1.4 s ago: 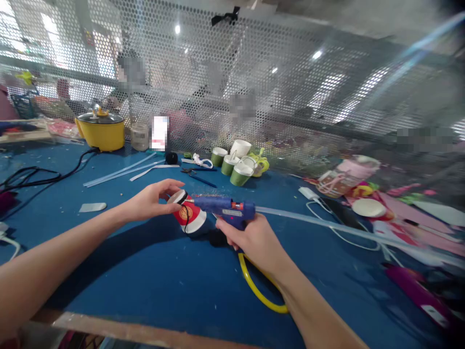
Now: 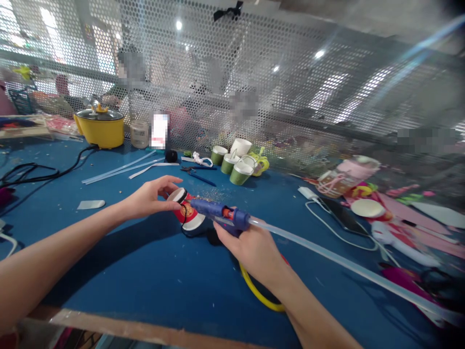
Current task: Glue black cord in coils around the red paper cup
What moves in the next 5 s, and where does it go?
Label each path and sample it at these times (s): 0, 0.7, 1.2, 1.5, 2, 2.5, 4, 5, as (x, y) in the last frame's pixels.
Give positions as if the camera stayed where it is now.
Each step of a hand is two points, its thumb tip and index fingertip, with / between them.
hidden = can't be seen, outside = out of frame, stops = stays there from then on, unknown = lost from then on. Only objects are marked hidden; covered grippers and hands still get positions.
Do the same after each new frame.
blue hot glue gun: (222, 215) (225, 210) (226, 210) (225, 212) (222, 215) (217, 219) (227, 202) (235, 205)
black cord bundle: (214, 237) (214, 237) (214, 237) (214, 237) (214, 237) (214, 237) (214, 237) (183, 224)
right hand: (220, 220)/(217, 226) (223, 218)/(218, 219) (221, 218)/(217, 221) (220, 219)/(219, 228) (223, 220)/(217, 227) (217, 225)/(214, 230) (218, 212)/(225, 226) (183, 226)/(195, 217)

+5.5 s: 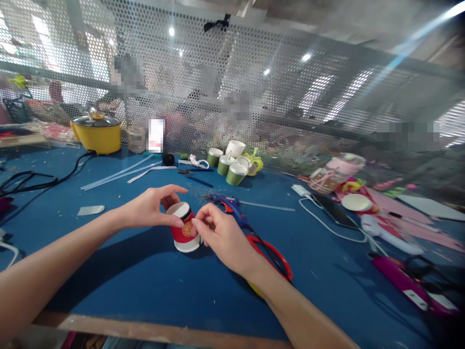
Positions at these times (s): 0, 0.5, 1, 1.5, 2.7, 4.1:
red paper cup: (184, 228) (187, 232) (189, 234) (191, 234) (191, 237) (187, 235)
left hand: (182, 224)/(188, 195) (181, 231)/(190, 200) (180, 233)/(192, 202) (181, 232)/(191, 203) (181, 237)/(195, 207) (190, 231)/(196, 205)

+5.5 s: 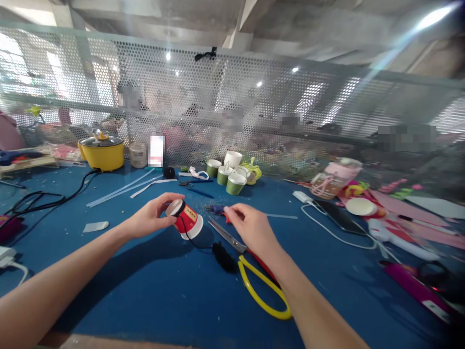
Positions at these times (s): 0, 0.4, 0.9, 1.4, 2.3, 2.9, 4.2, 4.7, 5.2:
red paper cup: (186, 219) (186, 228) (185, 226) (185, 225) (185, 226) (184, 228) stops
blue hot glue gun: (217, 209) (226, 213) (225, 203) (219, 219) stops
left hand: (177, 218)/(184, 198) (178, 225)/(187, 206) (178, 223)/(183, 204) (178, 220)/(181, 203) (177, 220)/(182, 203) (175, 224)/(182, 204) (173, 226)/(183, 204) stops
right hand: (226, 208)/(225, 215) (233, 223)/(233, 220) (222, 211)/(225, 214) (212, 228)/(216, 239) (212, 230)/(216, 242) (212, 229)/(217, 243) stops

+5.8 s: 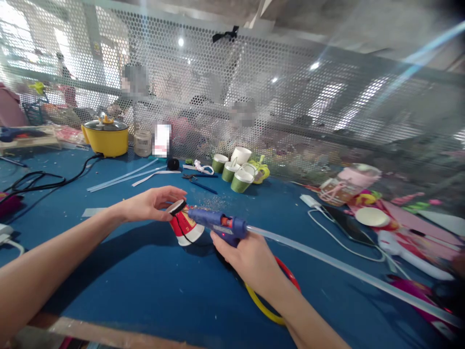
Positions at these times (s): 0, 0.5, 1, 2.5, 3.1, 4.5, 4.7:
red paper cup: (185, 224) (185, 226) (185, 225) (185, 227) (195, 243) (194, 249) (193, 247)
blue hot glue gun: (221, 224) (219, 226) (223, 216) (238, 216) stops
black cord bundle: (222, 257) (222, 257) (222, 257) (190, 221) (200, 222) (195, 228) (194, 226)
left hand: (174, 219)/(186, 197) (175, 220)/(188, 196) (174, 221)/(188, 197) (174, 224)/(188, 199) (182, 238)/(198, 209) (179, 243)/(203, 209) (179, 241)/(203, 206)
right hand: (216, 232)/(216, 243) (214, 233)/(214, 241) (216, 225)/(218, 238) (196, 224)/(200, 231) (209, 218)/(211, 224) (202, 222)/(204, 234) (202, 222)/(206, 234)

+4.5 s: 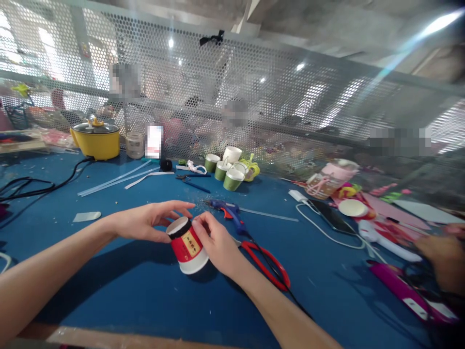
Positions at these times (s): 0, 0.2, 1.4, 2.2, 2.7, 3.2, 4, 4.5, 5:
red paper cup: (187, 245) (186, 244) (185, 243) (183, 243) (177, 209) (185, 223) stops
blue hot glue gun: (230, 212) (230, 212) (230, 212) (230, 212) (230, 212) (226, 209) (227, 183) (217, 211) (212, 219)
black cord bundle: (187, 226) (187, 224) (187, 224) (187, 223) (197, 261) (210, 260) stops
left hand: (173, 241)/(195, 207) (173, 239)/(195, 204) (184, 247)/(195, 206) (180, 236)/(193, 207) (171, 209)/(175, 185) (177, 223)/(185, 199) (174, 219)/(182, 201) (174, 216)/(180, 199) (174, 216)/(179, 199)
right hand: (195, 220)/(197, 231) (195, 220)/(199, 231) (196, 223)/(196, 232) (193, 224)/(194, 233) (188, 243)/(191, 260) (233, 221)/(239, 218) (221, 194)/(222, 199) (209, 221)/(214, 231) (208, 224)/(208, 230)

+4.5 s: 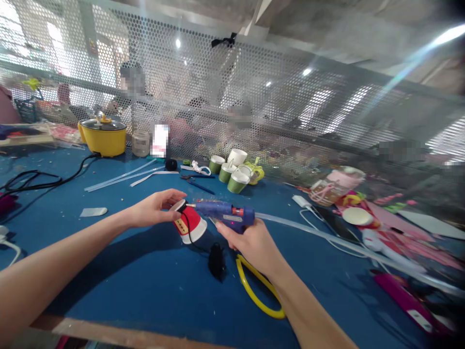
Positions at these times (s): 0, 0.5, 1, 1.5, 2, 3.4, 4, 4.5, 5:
blue hot glue gun: (228, 213) (222, 221) (223, 223) (226, 222) (226, 221) (228, 219) (228, 219) (231, 217) (236, 201)
right hand: (217, 223)/(222, 233) (217, 226)/(216, 232) (219, 227)/(217, 232) (220, 227)/(219, 236) (220, 229)/(219, 236) (221, 226)/(222, 236) (221, 226)/(224, 239) (221, 224)/(234, 243) (235, 205)/(236, 217)

